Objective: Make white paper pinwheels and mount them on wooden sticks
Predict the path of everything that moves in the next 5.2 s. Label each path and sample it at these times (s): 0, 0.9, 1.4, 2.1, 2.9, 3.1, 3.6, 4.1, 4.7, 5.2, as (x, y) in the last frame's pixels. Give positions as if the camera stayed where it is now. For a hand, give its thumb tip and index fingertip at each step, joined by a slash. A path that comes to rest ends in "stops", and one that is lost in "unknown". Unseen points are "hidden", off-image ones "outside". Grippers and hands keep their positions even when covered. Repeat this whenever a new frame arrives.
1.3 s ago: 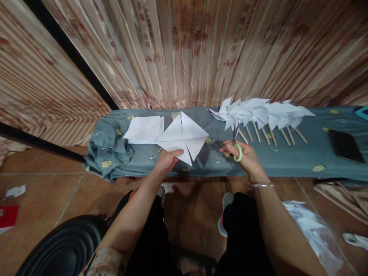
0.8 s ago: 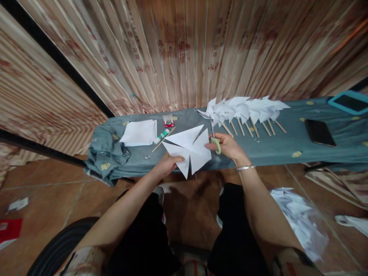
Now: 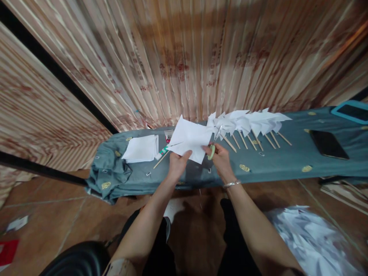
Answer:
white paper square with diagonal slits: (191, 138) (182, 138) (181, 139) (180, 139) (179, 142) (178, 141) (177, 141) (175, 141) (180, 142) (179, 142)
scissors with light green handles: (214, 146) (197, 173) (195, 173) stops
left hand: (191, 151)/(189, 147) (183, 150)/(181, 154) (182, 152)/(181, 154) (181, 151)/(179, 154) (181, 152)/(180, 154) (180, 151)/(180, 154) (179, 151)/(178, 155) (178, 151)/(177, 154) (181, 153)/(179, 152) (181, 153)/(179, 152)
right hand: (203, 146)/(206, 146) (190, 177)/(190, 181) (188, 177)/(188, 182) (187, 177)/(188, 182) stops

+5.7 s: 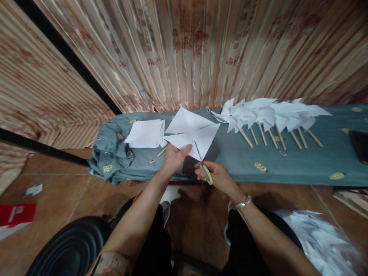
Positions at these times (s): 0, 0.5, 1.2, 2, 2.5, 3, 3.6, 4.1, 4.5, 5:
white paper square with diagonal slits: (192, 133) (195, 136) (193, 136) (192, 137) (187, 134) (186, 137) (193, 153) (195, 148) (191, 147) (191, 147)
scissors with light green handles: (202, 164) (203, 163) (202, 164) (202, 163) (199, 168) (220, 155) (227, 146) stops
white glue stick cap: hidden hidden hidden hidden hidden hidden (162, 143) (162, 143) (169, 146) (178, 150)
left hand: (192, 145)/(189, 146) (194, 148)/(191, 145) (193, 148)/(190, 145) (192, 149)/(190, 146) (188, 144)/(185, 140) (186, 145)/(183, 142) (191, 160)/(190, 158) (189, 151)/(186, 146) (166, 143)/(166, 137) (168, 139)/(167, 134)
right hand: (193, 171)/(195, 172) (194, 170)/(196, 171) (192, 170)/(196, 172) (192, 170)/(195, 174) (192, 176)/(195, 176) (218, 160)/(223, 151) (227, 152)/(233, 148) (227, 150)/(232, 148) (226, 151)/(231, 150) (229, 141)/(232, 138)

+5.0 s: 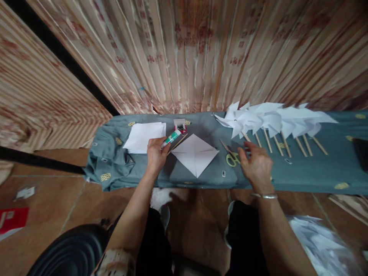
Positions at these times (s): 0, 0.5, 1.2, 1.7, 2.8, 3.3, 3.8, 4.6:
green and white glue stick: (171, 138) (207, 159) (214, 148) (204, 145) (203, 147) (201, 148) (200, 148) (198, 147)
white glue stick cap: (182, 158) (194, 163) (175, 155) (164, 151) stops
left hand: (170, 146)/(170, 140) (203, 167)/(200, 159) (177, 148)/(179, 142) (198, 166)/(199, 158) stops
right hand: (236, 150)/(239, 145) (203, 160)/(203, 160) (208, 149)/(209, 149) (197, 149)/(199, 148) (197, 151)/(200, 152) (196, 154)/(199, 154) (195, 153)/(197, 154) (193, 151)/(197, 153)

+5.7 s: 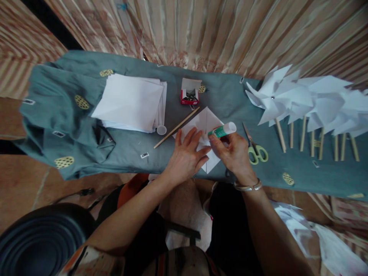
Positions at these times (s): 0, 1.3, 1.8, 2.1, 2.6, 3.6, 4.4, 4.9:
green and white glue stick: (221, 132) (237, 146) (228, 149) (227, 151) (216, 151) (168, 128) stops
white glue stick cap: (161, 130) (173, 131) (203, 154) (203, 156) (198, 156) hidden (156, 137) (156, 137)
left hand: (206, 158)/(210, 149) (175, 137)/(178, 126) (203, 160)/(205, 147) (205, 161)/(207, 148) (203, 161)/(204, 149) (175, 147)/(172, 131) (200, 159)/(203, 155) (200, 151)/(201, 152)
right hand: (210, 136)/(212, 137) (242, 147)/(233, 144) (235, 154)/(227, 150) (230, 156)/(226, 150) (213, 153)/(211, 153) (223, 164)/(216, 154) (216, 167)/(211, 156) (215, 154)/(212, 147)

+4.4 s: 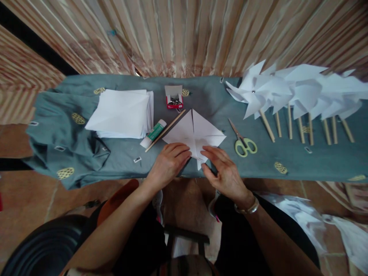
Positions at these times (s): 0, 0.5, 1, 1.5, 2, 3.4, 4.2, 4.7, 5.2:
white paper square with diagonal slits: (194, 136) (192, 131) (191, 129) (192, 129) (192, 129) (191, 130) (195, 136) (196, 142) (198, 151)
left hand: (189, 158)/(192, 154) (188, 151)/(189, 151) (187, 147)/(187, 150) (187, 147)/(186, 150) (187, 147)/(186, 151) (187, 147)/(186, 151) (188, 152)/(189, 145) (199, 166)/(197, 156) (196, 173)/(199, 169)
right hand: (205, 164)/(199, 153) (201, 151)/(199, 145) (200, 158)/(191, 144) (199, 158)/(190, 143) (197, 154)/(190, 141) (195, 151)/(191, 142) (218, 141)/(218, 128) (218, 145)/(217, 137) (224, 155)/(220, 151)

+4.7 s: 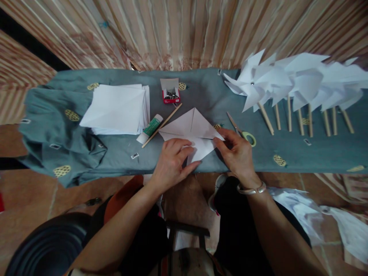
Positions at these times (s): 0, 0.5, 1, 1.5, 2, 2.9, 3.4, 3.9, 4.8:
left hand: (197, 161)/(195, 151) (194, 168)/(197, 164) (185, 166)/(188, 163) (184, 165)/(187, 163) (186, 168)/(188, 163) (187, 166)/(196, 160) stops
right hand: (216, 139)/(215, 132) (222, 149)/(218, 145) (219, 157)/(209, 147) (217, 161)/(202, 149) (206, 160)/(201, 159) (201, 152)/(199, 156) (200, 151)/(199, 154) (200, 152)/(196, 153) (200, 155)/(188, 148)

